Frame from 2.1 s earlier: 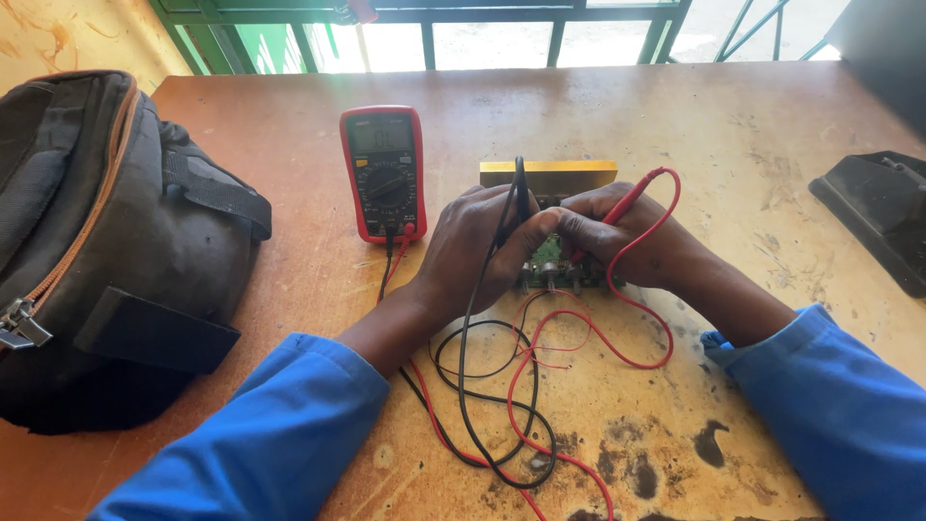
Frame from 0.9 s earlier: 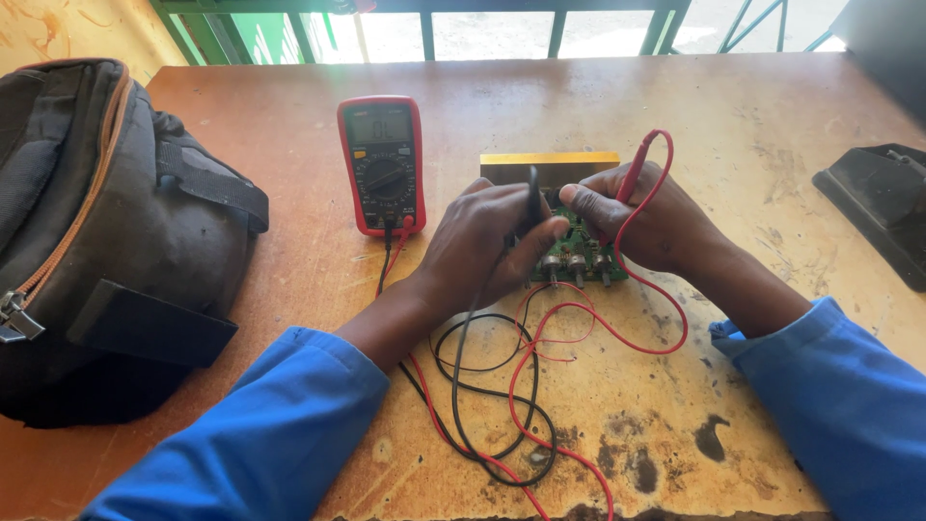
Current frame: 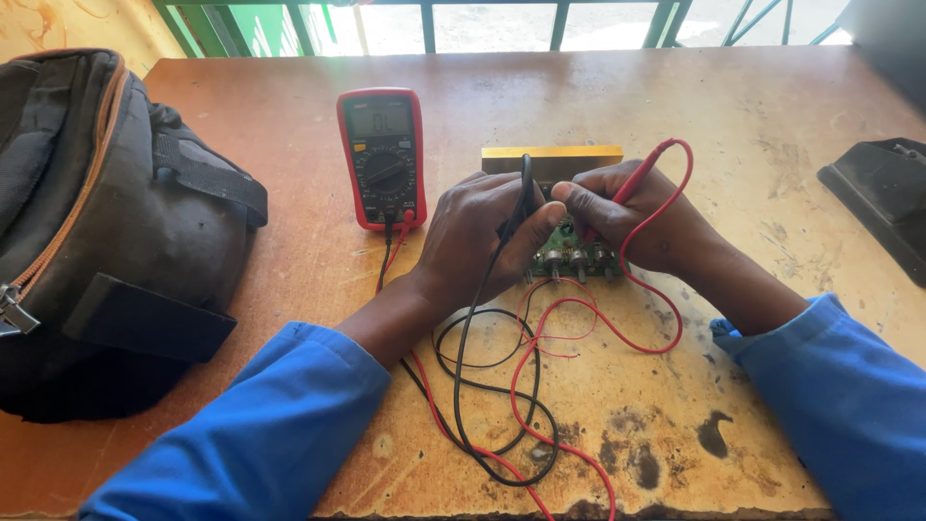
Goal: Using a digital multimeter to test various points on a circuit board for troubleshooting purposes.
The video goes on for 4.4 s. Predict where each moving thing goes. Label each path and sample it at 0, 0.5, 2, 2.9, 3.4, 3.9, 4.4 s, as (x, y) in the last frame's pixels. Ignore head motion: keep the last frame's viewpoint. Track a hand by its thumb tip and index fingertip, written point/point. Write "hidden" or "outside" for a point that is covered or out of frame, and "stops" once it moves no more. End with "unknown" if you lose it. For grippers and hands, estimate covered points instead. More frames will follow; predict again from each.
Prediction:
red multimeter test probe: (622, 195) (626, 193) (599, 190) (598, 201) (595, 205) stops
left hand: (565, 207)/(539, 229) (566, 208)/(540, 229) (561, 199)/(548, 202) (554, 203)/(545, 203) (552, 199)/(544, 195) (553, 198)/(545, 197) (554, 210)/(547, 203)
right hand: (556, 187)/(580, 236) (559, 184)/(582, 235) (563, 200)/(566, 200) (552, 210)/(560, 207) stops

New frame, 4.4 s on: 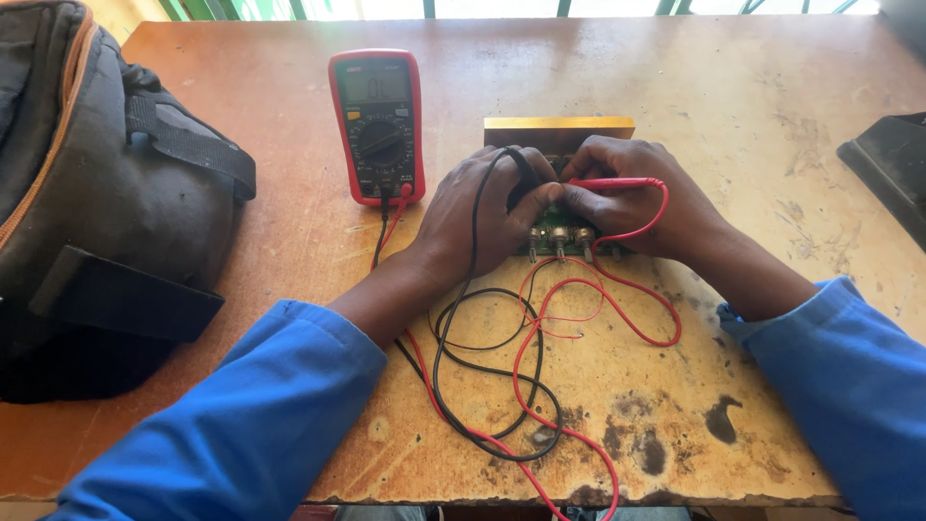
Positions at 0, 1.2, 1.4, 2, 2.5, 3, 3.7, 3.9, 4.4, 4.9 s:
red multimeter test probe: (600, 182) (601, 179) (605, 176) (606, 182) (608, 183) (623, 170) (619, 175) stops
left hand: (561, 183)/(554, 176) (562, 174)/(547, 166) (555, 161)/(538, 164) (543, 155)/(528, 171) stops
right hand: (556, 190)/(565, 180) (559, 188)/(566, 175) (562, 174)/(568, 174) (569, 172)/(566, 172) (567, 170)/(562, 175) (572, 161)/(569, 180) stops

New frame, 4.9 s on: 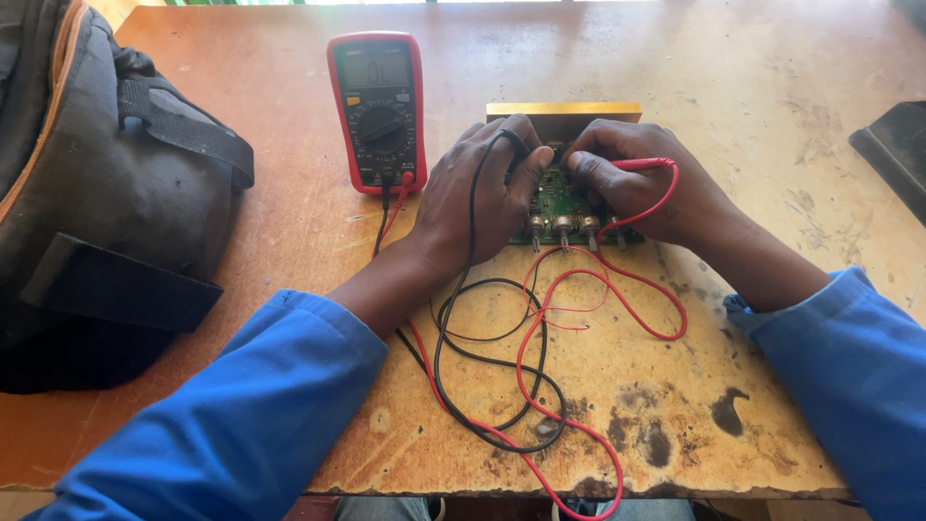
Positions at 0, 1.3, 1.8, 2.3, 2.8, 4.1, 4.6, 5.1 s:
black multimeter test probe: (518, 145) (518, 144) (519, 144) (519, 145) (519, 146) (510, 138) (496, 128) (499, 131)
left hand: (548, 143)/(533, 159) (547, 142)/(534, 156) (548, 143)/(535, 157) (547, 145)/(535, 157) (545, 144)/(535, 154) (537, 138)/(525, 149) (521, 125)/(509, 146) (521, 133)/(511, 147)
right hand: (574, 148)/(568, 162) (574, 150)/(565, 163) (572, 153)/(565, 163) (571, 153)/(567, 165) (573, 152)/(566, 166) (571, 151)/(568, 163) (580, 159)/(583, 158) (594, 157)/(580, 150)

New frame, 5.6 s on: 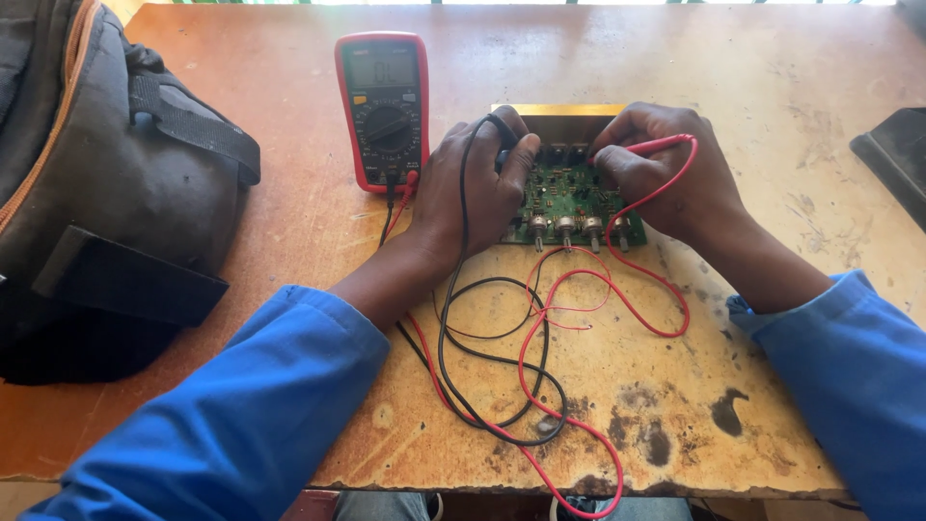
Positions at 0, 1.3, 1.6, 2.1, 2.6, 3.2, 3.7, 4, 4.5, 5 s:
red multimeter test probe: (641, 148) (621, 160) (620, 161) (617, 164) stops
right hand: (606, 160)/(592, 156) (582, 157)/(578, 153) (582, 157)/(578, 153) (579, 160)/(577, 153) stops

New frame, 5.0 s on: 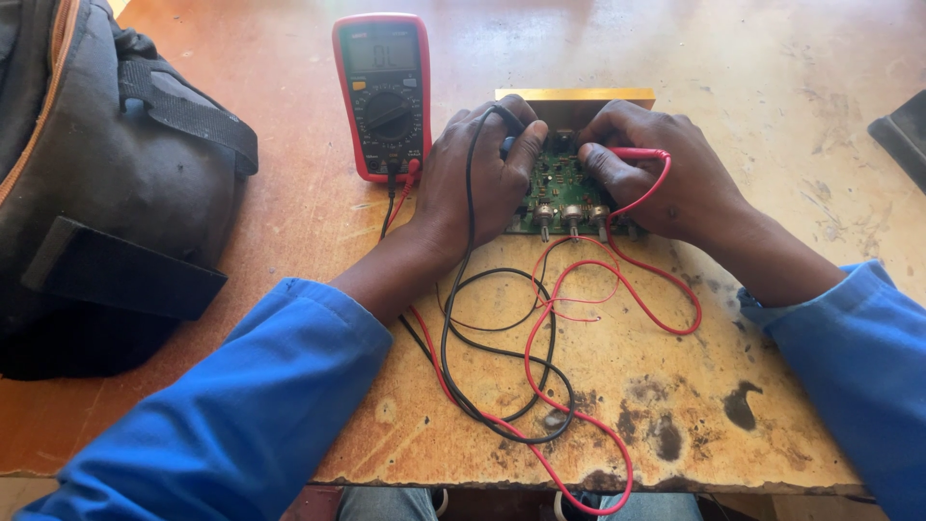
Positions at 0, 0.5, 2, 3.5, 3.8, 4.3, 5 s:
black multimeter test probe: (514, 123) (515, 123) (510, 126) (514, 129) (516, 134) (501, 156) (500, 155)
red multimeter test probe: (624, 153) (624, 154) (622, 156) (645, 155) (643, 155) (632, 161) (631, 156)
left hand: (534, 119)/(530, 134) (535, 121)/(531, 135) (541, 125)/(536, 135) (534, 131)/(524, 144) (535, 138)/(523, 148) (523, 157)/(509, 161) (526, 155)/(511, 161)
right hand: (582, 149)/(583, 141) (583, 149)/(584, 140) (588, 151)/(584, 148) (597, 154)/(597, 153) (593, 153)/(589, 155) (573, 155)/(572, 167) (579, 158)/(584, 163)

